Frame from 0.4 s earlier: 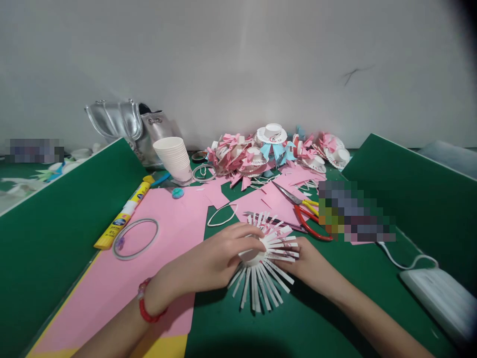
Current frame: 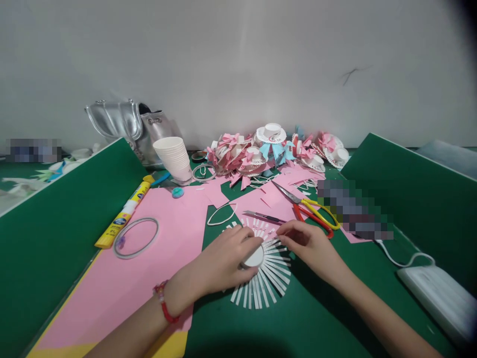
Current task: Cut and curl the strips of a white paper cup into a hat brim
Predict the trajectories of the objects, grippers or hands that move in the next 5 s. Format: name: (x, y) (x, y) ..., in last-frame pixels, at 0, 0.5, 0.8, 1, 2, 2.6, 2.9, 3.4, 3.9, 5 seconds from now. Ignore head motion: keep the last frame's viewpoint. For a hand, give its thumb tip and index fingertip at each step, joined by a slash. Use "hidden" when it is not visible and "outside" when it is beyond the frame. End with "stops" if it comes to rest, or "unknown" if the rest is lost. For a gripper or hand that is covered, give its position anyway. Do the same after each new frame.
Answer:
white paper cup cut into strips: (253, 256) (255, 249) (257, 247) (257, 243) stops
left hand: (256, 267)/(263, 256) (254, 262)/(255, 232) (245, 302)/(260, 291) (258, 306)/(270, 288) (240, 293)/(257, 280) (237, 285)/(254, 273) (236, 282)/(250, 273) (231, 273)/(240, 264) (237, 286)/(251, 277) (239, 292)/(258, 277)
right hand: (279, 236)/(278, 235) (277, 262)/(272, 261) (281, 259)/(275, 264) (272, 285)/(266, 279) (272, 280)/(271, 287) (262, 299)/(250, 282) (260, 298)/(247, 282) (266, 296)/(250, 285) (268, 295)/(250, 284) (270, 294)/(255, 283)

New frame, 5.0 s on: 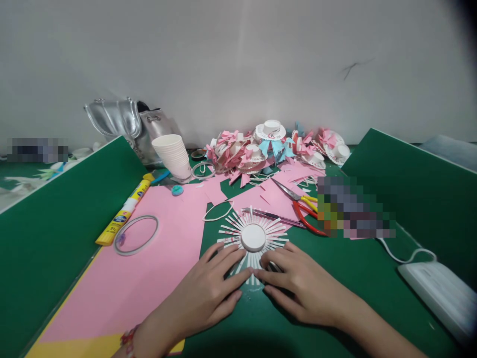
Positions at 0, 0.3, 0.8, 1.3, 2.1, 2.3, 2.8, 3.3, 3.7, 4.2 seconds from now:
left hand: (238, 288)/(256, 273) (240, 289)/(255, 274) (243, 294)/(258, 275) (243, 294)/(259, 272) (243, 305)/(265, 272) (242, 305)/(264, 274) (238, 302)/(258, 278) (246, 307)/(263, 268) (247, 301)/(260, 265) (242, 263)/(248, 234)
right hand: (268, 289)/(253, 279) (269, 285)/(262, 285) (272, 284)/(259, 282) (276, 283)/(263, 283) (278, 279)/(266, 281) (275, 281)/(257, 277) (273, 280)/(256, 277) (275, 276)/(258, 275) (277, 274)/(268, 277) (280, 270)/(278, 272)

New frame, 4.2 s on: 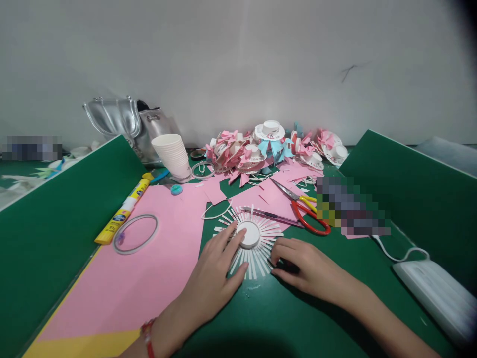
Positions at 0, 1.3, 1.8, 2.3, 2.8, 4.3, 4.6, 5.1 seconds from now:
white paper cup cut into strips: (248, 237) (249, 246) (253, 247) (252, 244) (253, 238) stops
left hand: (241, 261)/(247, 233) (255, 258)/(258, 237) (245, 294)/(244, 325) (259, 260)/(265, 266) (264, 262)/(254, 254) (256, 264)/(249, 255) (263, 261)/(256, 254) (263, 266)/(257, 257)
right hand: (278, 269)/(276, 270) (265, 293)/(266, 289) (272, 272)/(269, 278) (269, 277)/(263, 279) (266, 275)/(260, 278) (269, 265)/(268, 268) stops

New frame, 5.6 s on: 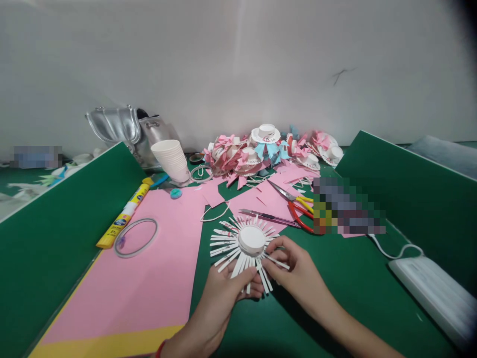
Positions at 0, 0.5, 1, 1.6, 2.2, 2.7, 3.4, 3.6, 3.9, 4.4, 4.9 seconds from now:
white paper cup cut into strips: (252, 242) (246, 253) (246, 252) (246, 251) (246, 251) (244, 251) (242, 253) stops
left hand: (261, 266)/(258, 269) (234, 304)/(236, 317) (247, 293)/(252, 292) (248, 294)/(255, 294) (246, 294)/(256, 291) (247, 295)/(258, 293) (245, 294)/(260, 290) (245, 294)/(260, 288) (245, 295)/(262, 289) (244, 294)/(261, 288) (247, 296)/(257, 292)
right hand: (263, 264)/(269, 257) (263, 274)/(260, 274) (269, 297)/(259, 281) (264, 285)/(262, 289) (274, 300)/(263, 306) (274, 280)/(267, 281) (284, 274)/(274, 275) (280, 271)/(271, 272) (274, 290)/(262, 286) (285, 278)/(265, 276) (287, 266)/(271, 269)

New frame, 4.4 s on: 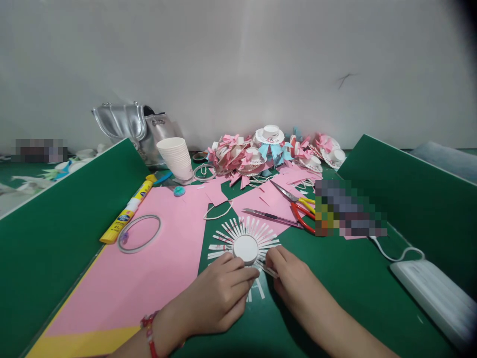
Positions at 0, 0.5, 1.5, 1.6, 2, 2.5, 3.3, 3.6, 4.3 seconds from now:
right hand: (288, 277)/(268, 274) (291, 265)/(275, 268) (274, 263)/(281, 257) (273, 267)/(281, 260) (269, 277)/(273, 284) (388, 232)/(374, 229) (384, 215)/(372, 208) (382, 221)/(371, 212) (386, 219)/(368, 207)

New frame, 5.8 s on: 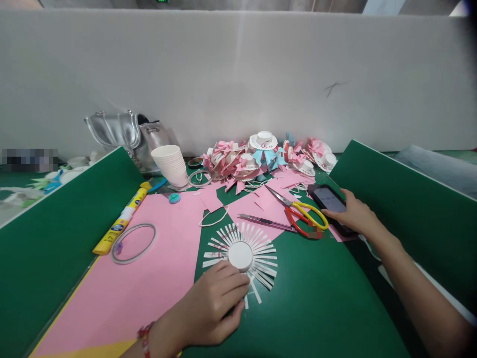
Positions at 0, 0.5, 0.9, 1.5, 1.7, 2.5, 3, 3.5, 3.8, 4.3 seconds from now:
white paper cup cut into strips: (240, 258) (240, 258) (240, 257) (242, 254) (247, 245) (261, 229) (259, 231) (254, 244) (251, 251) (252, 254)
left hand: (244, 298)/(258, 298) (244, 298)/(258, 298) (235, 291)/(255, 283) (248, 271)/(251, 235) (251, 259)/(258, 225) (261, 256)/(259, 246) (260, 256)/(259, 257) (258, 274)/(254, 284) (218, 295)/(217, 292) (250, 296)/(261, 294)
right hand: (323, 207)/(342, 190) (324, 210)/(342, 191) (327, 209)/(343, 192) (266, 243)/(275, 223) (264, 261)/(261, 236) (265, 249)/(270, 224) (262, 254)/(265, 236) (260, 266)/(259, 244) (272, 266)/(277, 271) (270, 272)/(267, 279)

